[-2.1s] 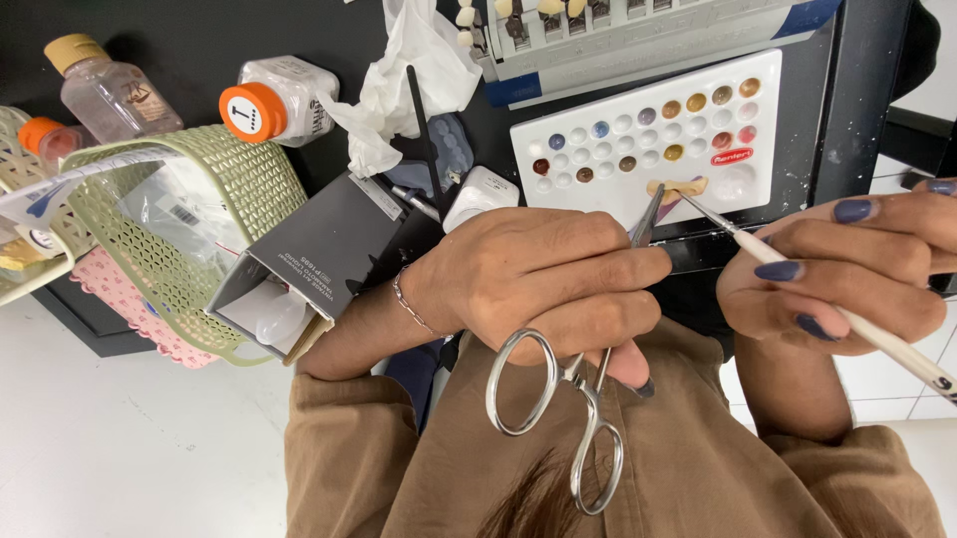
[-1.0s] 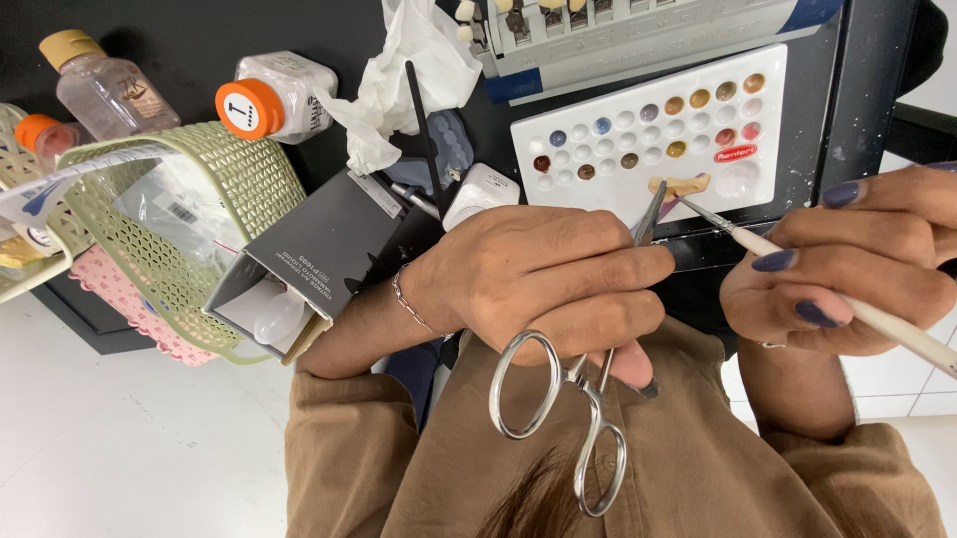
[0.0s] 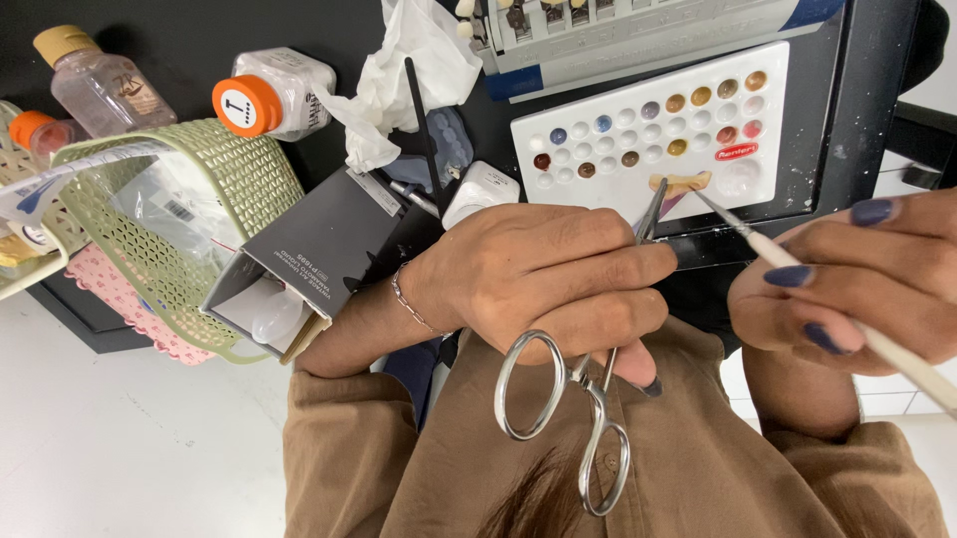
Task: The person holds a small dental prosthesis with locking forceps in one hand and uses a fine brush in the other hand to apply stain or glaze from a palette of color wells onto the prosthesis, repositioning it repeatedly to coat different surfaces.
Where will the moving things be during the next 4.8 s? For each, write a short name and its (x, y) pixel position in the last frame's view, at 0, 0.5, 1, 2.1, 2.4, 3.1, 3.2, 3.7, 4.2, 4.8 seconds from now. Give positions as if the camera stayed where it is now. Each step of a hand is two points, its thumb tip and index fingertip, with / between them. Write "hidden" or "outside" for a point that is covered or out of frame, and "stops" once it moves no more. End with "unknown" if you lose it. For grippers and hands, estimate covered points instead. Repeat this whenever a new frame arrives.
steel locking forceps: (598, 359) (600, 358) (618, 354) (628, 349) (629, 349) (629, 351) (627, 352) (631, 356) (585, 327) (527, 266)
small tooth-colored dental prosthesis: (680, 182) (679, 181) (654, 163) (654, 158) (654, 158) (654, 162) (653, 161) (667, 151) (669, 144) (662, 132)
fine white-handled brush: (843, 314) (830, 331) (832, 328) (800, 325) (808, 325) (803, 332) (804, 329) (823, 328) (801, 309) (757, 280)
left hand: (658, 370)/(626, 293) (656, 370)/(628, 293) (662, 362)/(635, 301) (674, 359)/(640, 297) (674, 359)/(645, 296) (674, 362)/(645, 298) (672, 363)/(648, 298) (682, 357)/(636, 288) (675, 359)/(625, 265) (602, 279)/(583, 227)
right hand: (792, 332)/(773, 286) (786, 295)/(793, 264) (800, 295)/(801, 266) (771, 303)/(768, 275) (768, 309)/(762, 275) (767, 316)/(763, 278) (763, 313)/(754, 274) (804, 320)/(801, 295) (775, 304)/(776, 291) (705, 248)/(725, 253)

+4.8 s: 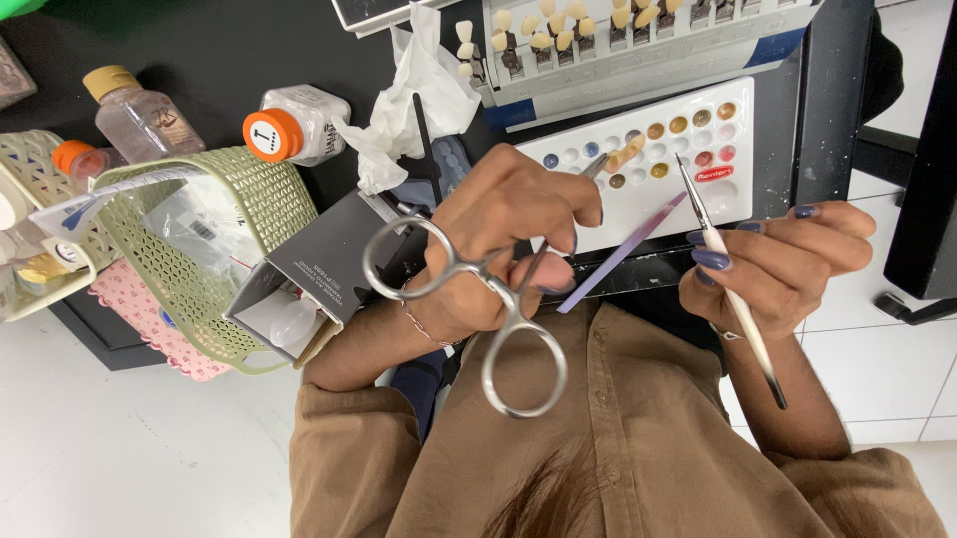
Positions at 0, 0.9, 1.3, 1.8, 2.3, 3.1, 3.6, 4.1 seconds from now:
steel locking forceps: (516, 266) (534, 264) (552, 271) (563, 272) (565, 273) (520, 251) (517, 249) (526, 245)
small tooth-colored dental prosthesis: (624, 154) (602, 176) (593, 184) (591, 185) (592, 187) (609, 180) (611, 176) (624, 90)
fine white-handled brush: (730, 287) (751, 324) (742, 320) (737, 321) (744, 321) (775, 309) (806, 302) (814, 296)
left hand: (578, 275)/(564, 234) (596, 276)/(563, 246) (617, 281)/(583, 239) (630, 295)/(587, 245) (624, 302)/(583, 247) (573, 237)/(577, 205) (566, 221)/(565, 179) (556, 218)/(570, 202)
right hand: (683, 260)/(700, 263) (685, 278)/(704, 273) (656, 279)/(681, 258) (649, 273)/(670, 257) (655, 277)/(677, 253) (728, 289)/(728, 271) (750, 297)/(764, 258) (766, 289)/(782, 254)

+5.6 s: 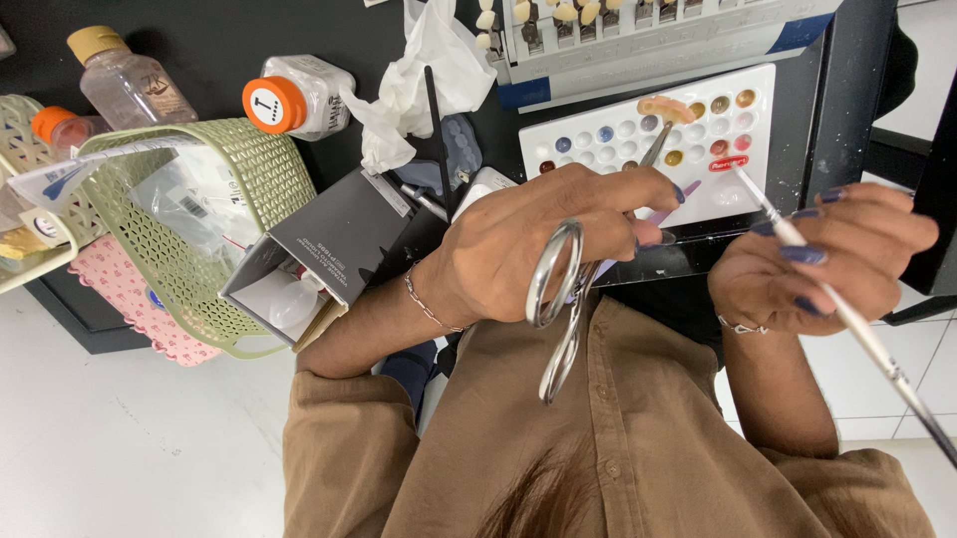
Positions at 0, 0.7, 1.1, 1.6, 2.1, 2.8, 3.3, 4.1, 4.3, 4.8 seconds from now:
steel locking forceps: (591, 251) (629, 264) (631, 264) (631, 261) (649, 282) (667, 292) (666, 291) (663, 297) (642, 280) (625, 253)
small tooth-colored dental prosthesis: (665, 109) (698, 139) (699, 140) (696, 142) (701, 139) (694, 141) (691, 141) (686, 151) (676, 159) (659, 162)
fine white-handled brush: (837, 299) (819, 320) (793, 327) (787, 328) (841, 333) (834, 266) (830, 255) (848, 295) (862, 282) (814, 281)
left hand: (657, 237)/(626, 218) (632, 239)/(656, 222) (637, 234)/(661, 219) (642, 241)/(660, 222) (661, 264)/(697, 247) (668, 277)/(704, 277) (669, 276)/(701, 277) (659, 264)/(705, 268) (653, 269)/(693, 228) (641, 232)/(664, 196)
right hand: (802, 310)/(797, 252) (772, 308)/(767, 264) (746, 303)/(753, 266) (742, 303)/(747, 268) (814, 326)/(811, 290) (771, 251)/(762, 218) (772, 246)/(761, 212) (832, 305)/(823, 270) (900, 292)/(893, 239) (764, 278)/(755, 238)

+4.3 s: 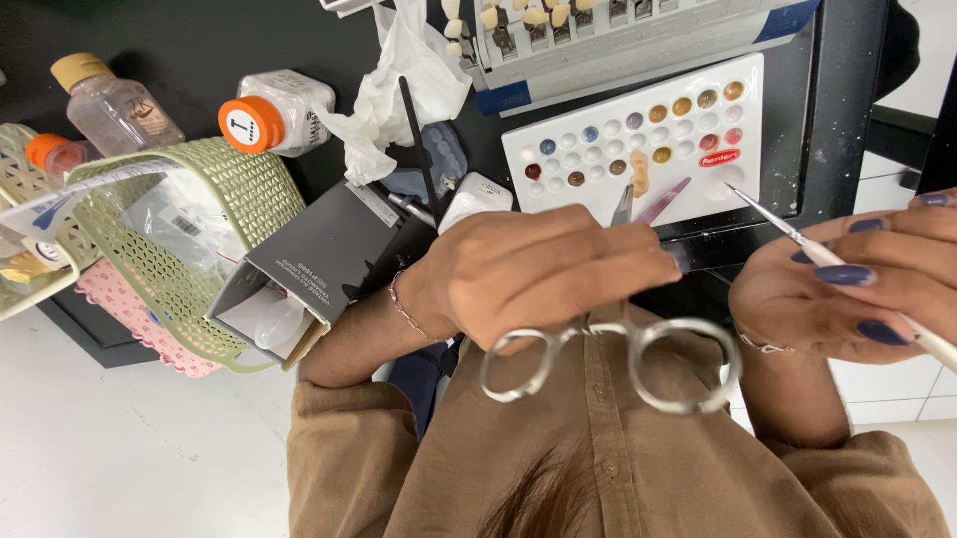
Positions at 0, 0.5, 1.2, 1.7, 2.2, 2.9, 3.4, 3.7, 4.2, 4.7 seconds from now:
steel locking forceps: (610, 299) (592, 272) (595, 274) (600, 277) (639, 250) (641, 226) (622, 214) (637, 234) (676, 258) (679, 267)
small tooth-colored dental prosthesis: (639, 173) (622, 177) (622, 179) (621, 167) (635, 55) (661, 56) (584, 53) (599, 60) (607, 80) (597, 103)
fine white-handled brush: (852, 284) (798, 287) (786, 248) (874, 204) (847, 303) (752, 344) (717, 323) (743, 342) (801, 343) (793, 330)
left hand: (623, 286)/(657, 246) (610, 247)/(625, 214) (611, 249)/(639, 215) (608, 255)/(650, 216) (616, 255)/(702, 259) (634, 259)/(658, 240) (599, 237)/(635, 216) (618, 259)/(655, 243) (638, 276)/(700, 274) (669, 325)/(698, 312)
right hand: (891, 294)/(883, 238) (746, 286)/(739, 241) (706, 237)/(709, 196) (872, 280)/(847, 216) (743, 333)/(819, 310) (637, 353)/(730, 351) (581, 334)/(693, 327) (629, 405)/(716, 349) (726, 392)/(774, 343) (791, 403)/(777, 342)

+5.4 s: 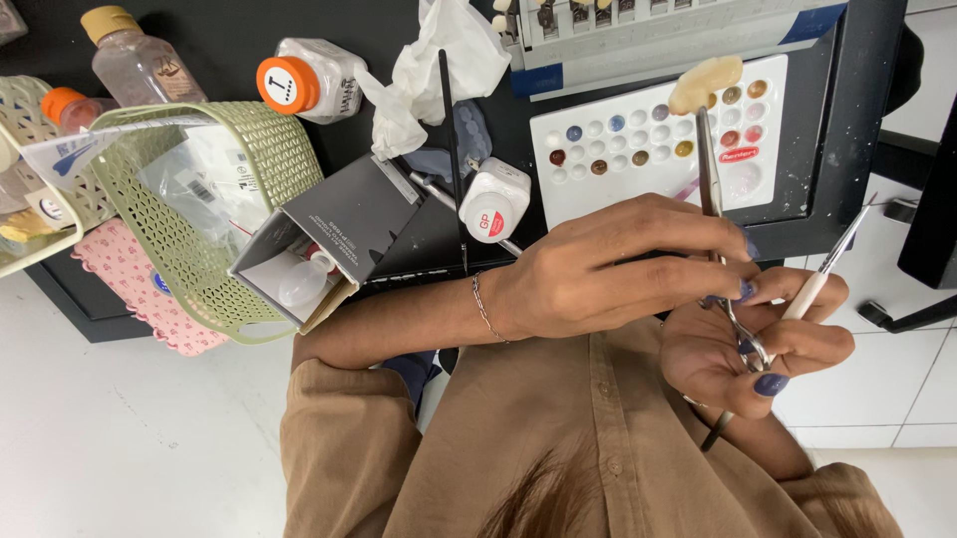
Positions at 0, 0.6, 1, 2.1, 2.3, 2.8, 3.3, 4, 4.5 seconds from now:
steel locking forceps: (718, 247) (704, 269) (688, 276) (665, 289) (656, 293) (645, 307) (644, 309) (641, 316) (640, 317)
small tooth-colored dental prosthesis: (704, 84) (686, 129) (708, 140) (702, 177) (699, 182) (694, 195) (689, 197) (672, 191) (672, 194)
fine white-handled brush: (792, 314) (788, 329) (878, 262) (870, 242) (860, 242) (813, 296) (805, 286) (793, 288) (787, 288)
left hand: (707, 296)/(731, 280) (689, 263)/(686, 199) (682, 277)/(713, 248) (667, 269)/(689, 269) (660, 273)/(683, 275) (656, 282)/(675, 287) (651, 285)/(671, 290) (644, 286)/(663, 288) (646, 289)/(661, 290)
right hand: (787, 376)/(774, 337) (797, 395)/(778, 341) (834, 259)/(847, 213) (859, 240)/(832, 217) (862, 248)/(834, 232) (818, 313)/(804, 288) (782, 295)/(775, 274) (745, 268)/(759, 262) (728, 285)/(753, 272)

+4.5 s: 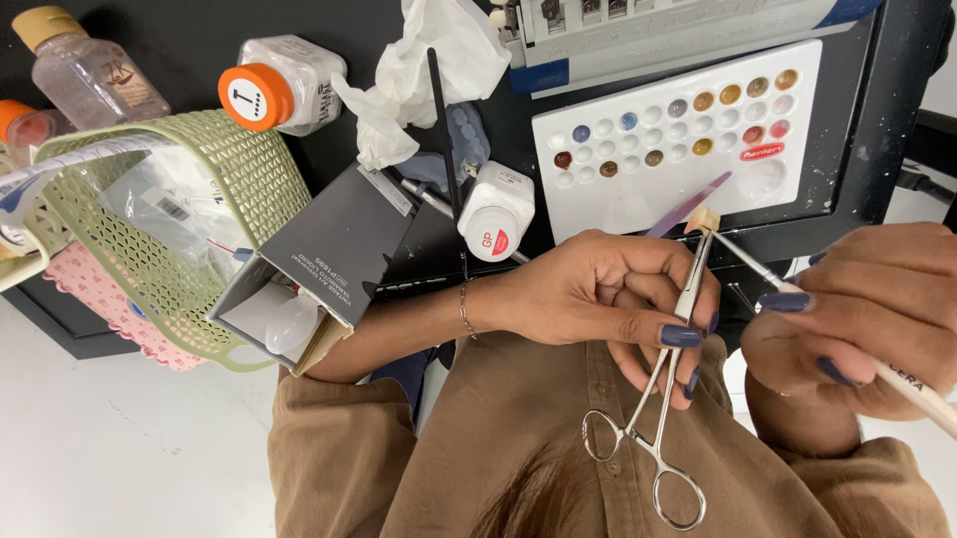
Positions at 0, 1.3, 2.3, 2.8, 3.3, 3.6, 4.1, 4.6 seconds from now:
steel locking forceps: (667, 359) (653, 323) stops
small tooth-colored dental prosthesis: (703, 220) (713, 201) (694, 207) (693, 205) (694, 205) (697, 204) (702, 210) (702, 210)
fine white-handled brush: (837, 332) (888, 225) (833, 339) (830, 340) (831, 336) (842, 328) stops
left hand: (675, 329)/(689, 326) (663, 297)/(687, 296) (653, 302)/(688, 294) (656, 299)/(686, 294) (656, 298)/(686, 294) (654, 300)/(688, 295) (656, 301)/(678, 303) (660, 302)/(689, 303)
right hand: (769, 326)/(795, 309) (868, 209)/(836, 200) (778, 334)/(788, 292) (789, 319)/(795, 282) (776, 329)/(784, 289) (801, 321)/(804, 276) (824, 348)/(823, 291) (809, 357)/(817, 295)

